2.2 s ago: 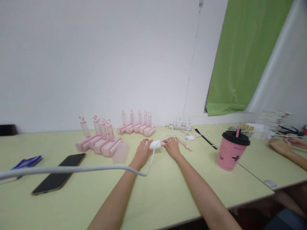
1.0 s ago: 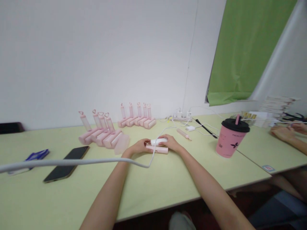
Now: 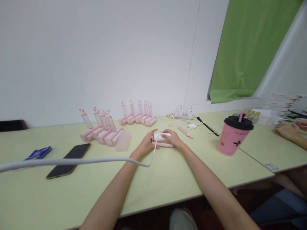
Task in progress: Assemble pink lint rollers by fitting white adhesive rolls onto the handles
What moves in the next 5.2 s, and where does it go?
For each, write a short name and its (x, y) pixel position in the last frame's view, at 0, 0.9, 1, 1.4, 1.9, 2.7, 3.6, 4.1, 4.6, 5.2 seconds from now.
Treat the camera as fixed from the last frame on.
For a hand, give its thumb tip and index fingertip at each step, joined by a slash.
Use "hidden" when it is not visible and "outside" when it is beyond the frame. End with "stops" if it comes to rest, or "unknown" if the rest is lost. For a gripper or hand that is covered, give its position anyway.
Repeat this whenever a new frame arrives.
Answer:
white adhesive roll: (161, 136) (158, 133) (159, 133) (159, 135) (172, 142) (157, 134) (155, 134) (154, 134) (144, 134) (142, 134)
pink lint roller head frame: (163, 144) (161, 140) (162, 139) (163, 138) (173, 150) (161, 135) (161, 135) (158, 135) (149, 134) (147, 134)
pink lint roller handle: (185, 132) (185, 132) (185, 132) (185, 132) (185, 132) (185, 132) (185, 132) (185, 132) (180, 132) (158, 134)
left hand: (160, 147)/(158, 132) (162, 144)/(158, 127) (163, 144)/(159, 127) (165, 141)/(159, 129) (175, 149)/(171, 136) (162, 137)/(150, 123) (163, 139)/(155, 128) (161, 139)/(155, 131) (149, 130)/(148, 130) (147, 129)/(145, 129)
right hand: (162, 136)/(162, 133) (161, 133)/(159, 128) (160, 133)/(159, 127) (165, 130)/(161, 129) (178, 124)/(175, 128) (163, 130)/(160, 126) (162, 130)/(159, 127) (162, 130)/(159, 126) (180, 135)/(176, 130) (160, 136)/(157, 132)

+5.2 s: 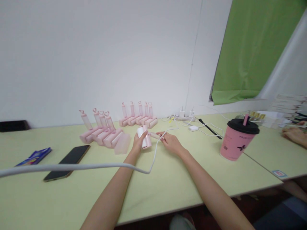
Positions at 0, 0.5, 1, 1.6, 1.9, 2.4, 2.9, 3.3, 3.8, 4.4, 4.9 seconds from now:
white adhesive roll: (142, 137) (145, 138) (145, 138) (145, 139) (145, 140) (147, 141) (148, 142) (147, 139) (148, 141) (149, 139) (149, 138)
pink lint roller head frame: (147, 136) (150, 137) (150, 139) (150, 140) (150, 141) (152, 143) (152, 145) (152, 140) (153, 142) (155, 139) (155, 139)
pink lint roller handle: (158, 137) (161, 137) (162, 137) (160, 140) (161, 141) (162, 143) (163, 144) (161, 142) (162, 143) (163, 141) (164, 141)
right hand: (161, 138)/(157, 134) (162, 141)/(161, 135) (163, 139)/(161, 135) (159, 143)/(161, 138) (159, 144)/(161, 139) (159, 146)/(161, 142) (158, 148)/(160, 145) (159, 146)/(162, 143) (159, 146)/(161, 143) (158, 147)/(160, 143) (161, 143)/(163, 142)

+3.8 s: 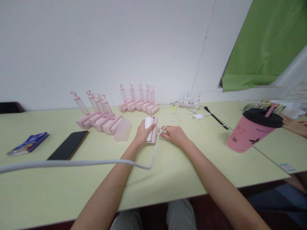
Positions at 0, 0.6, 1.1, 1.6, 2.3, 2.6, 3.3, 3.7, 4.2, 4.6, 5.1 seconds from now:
white adhesive roll: (149, 128) (150, 127) (150, 126) (154, 128) (157, 131) (156, 130) (150, 131) (151, 130) (151, 127) (151, 130) hidden
pink lint roller head frame: (154, 130) (156, 127) (156, 127) (160, 130) (162, 135) (161, 133) (155, 133) stops
translucent pink roller cover: (123, 131) (123, 131) (123, 131) (123, 131) (123, 131) (123, 131) (123, 127) (139, 129) (140, 123) (150, 131) (152, 129)
left hand: (155, 124)/(152, 121) (156, 122)/(153, 119) (157, 122)/(153, 118) (161, 124)/(157, 120) (165, 128)/(162, 123) (162, 126)/(158, 122) (130, 128)/(129, 123) (142, 125)/(137, 115) (137, 119)/(135, 116) (152, 126)/(152, 123) (156, 129)/(154, 119)
right hand: (160, 135)/(163, 131) (159, 136)/(162, 131) (163, 132)/(165, 130) (165, 133)/(168, 135) (167, 139)/(170, 142) (164, 135)/(165, 132) (159, 136)/(160, 132) (159, 136)/(160, 132) stops

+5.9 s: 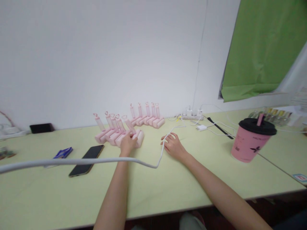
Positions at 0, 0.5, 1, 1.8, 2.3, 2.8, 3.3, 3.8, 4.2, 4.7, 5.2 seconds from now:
pink lint roller head frame: (136, 138) (134, 139) (135, 138) (129, 135) (122, 130) (121, 133) stops
pink lint roller handle: (129, 125) (129, 124) (130, 125) (124, 123) (117, 119) stops
translucent pink roller cover: (139, 140) (136, 139) (137, 139) (132, 136) (124, 131) (123, 134) stops
black smartphone: (88, 160) (88, 160) (88, 160) (88, 160) (88, 160) (89, 160) (89, 161) (109, 158) (110, 157) (106, 156) (106, 156)
bunch of pink lint rollers: (113, 133) (113, 133) (113, 132) (109, 131) (101, 129) stops
left hand: (136, 137)/(135, 136) (133, 138)/(131, 137) (137, 138)/(123, 131) (130, 138)/(123, 135) (124, 133)/(115, 129) (103, 147)/(87, 148) (107, 150)/(93, 147) (122, 152)/(114, 142) (121, 149)/(113, 140) (132, 138)/(125, 134) unknown

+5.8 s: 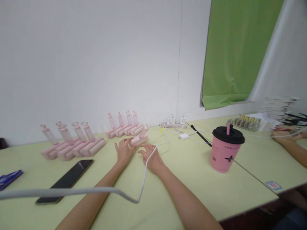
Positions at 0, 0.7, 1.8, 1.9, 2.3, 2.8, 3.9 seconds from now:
pink lint roller head with white roll: (138, 141) (123, 156) (118, 162) (115, 164) (122, 164) (122, 161) (112, 158)
pink lint roller handle: (144, 131) (140, 156) (136, 159) (135, 160) (140, 162) (142, 161) (139, 158)
translucent pink roller cover: (136, 142) (118, 157) (90, 169) stops
left hand: (135, 145)/(133, 138) (128, 161)/(121, 147) (122, 156)/(120, 147) (122, 157)/(123, 151) (130, 159)/(125, 156) (130, 157)/(124, 155) (119, 154)/(121, 151)
right hand: (144, 156)/(139, 152) (146, 157)/(146, 153) (140, 160)/(141, 157) (139, 161)/(139, 158) (139, 167)/(145, 162) (140, 164)/(149, 160) (142, 162)/(144, 165)

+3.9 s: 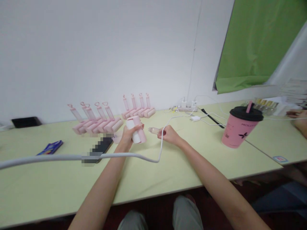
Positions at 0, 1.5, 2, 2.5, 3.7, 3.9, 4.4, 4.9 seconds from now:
pink lint roller head with white roll: (136, 130) (139, 137) (139, 137) (139, 137) (139, 137) (139, 137) (143, 136) (151, 132)
pink lint roller handle: (157, 132) (157, 138) (158, 138) (157, 140) (157, 131) (157, 133) (179, 125) (178, 127)
left hand: (142, 127)/(142, 125) (155, 141)/(153, 141) (154, 141)/(152, 142) (153, 141)/(152, 142) (151, 136)/(154, 130) (153, 137)/(154, 127) (149, 138)/(147, 133) (156, 134)/(150, 125)
right hand: (160, 135)/(161, 138) (161, 136)/(162, 137) (161, 138)/(163, 138) (159, 140)/(161, 142) (159, 133)/(157, 130) (160, 134)/(158, 130) (180, 126)/(181, 124) (156, 130)/(152, 125)

